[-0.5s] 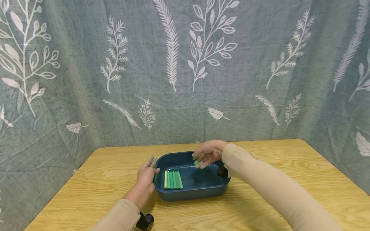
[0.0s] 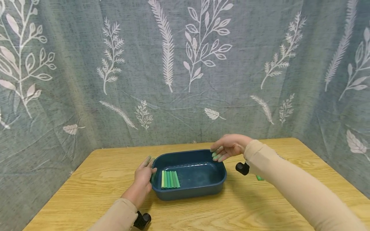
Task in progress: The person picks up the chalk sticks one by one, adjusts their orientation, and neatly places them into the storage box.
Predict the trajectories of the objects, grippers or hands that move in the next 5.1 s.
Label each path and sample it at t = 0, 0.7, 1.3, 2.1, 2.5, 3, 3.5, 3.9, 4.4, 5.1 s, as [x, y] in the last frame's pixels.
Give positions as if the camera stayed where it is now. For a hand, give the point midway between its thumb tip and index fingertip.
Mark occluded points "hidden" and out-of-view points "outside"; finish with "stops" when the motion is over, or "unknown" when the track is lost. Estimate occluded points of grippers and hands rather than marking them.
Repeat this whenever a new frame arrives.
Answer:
muted green chalk stick: [261, 178] [261, 178] [261, 178] [261, 178] [261, 178] [261, 178] [261, 178] [259, 171] [261, 171] [257, 158]
right hand: [203, 148] [222, 149] [233, 152] [244, 156] [247, 162] [249, 167] [248, 169] [248, 169] [251, 167] [246, 155]

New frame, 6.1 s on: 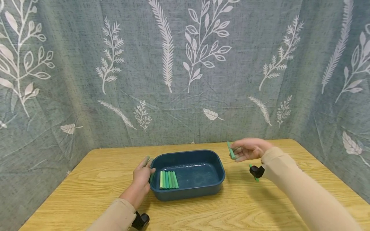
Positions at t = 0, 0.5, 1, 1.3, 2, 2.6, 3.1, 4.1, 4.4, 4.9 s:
muted green chalk stick: [231, 150] [216, 151] [202, 153] [195, 156] [184, 174] [179, 179] stops
right hand: [222, 148] [207, 148] [195, 149] [187, 152] [176, 171] [173, 172] [189, 152] [239, 155] [243, 159] [244, 163]

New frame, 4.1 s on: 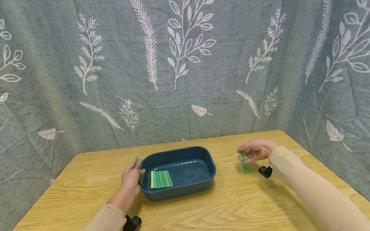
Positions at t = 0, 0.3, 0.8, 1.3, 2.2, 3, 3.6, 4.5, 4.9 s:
bright green chalk stick: [245, 166] [245, 166] [245, 166] [245, 166] [244, 166] [241, 156] [226, 148] [197, 147] [185, 153]
right hand: [228, 150] [232, 154] [234, 158] [233, 161] [234, 161] [230, 154] [216, 145] [187, 144] [176, 150]

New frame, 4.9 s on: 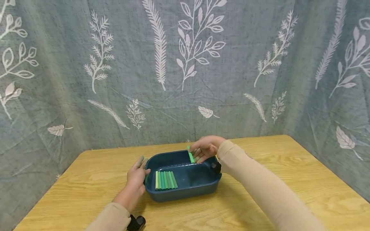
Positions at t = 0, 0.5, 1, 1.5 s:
bright green chalk stick: [191, 155] [182, 167] [181, 175] [178, 178]
right hand: [182, 151] [173, 162] [173, 172] [171, 173]

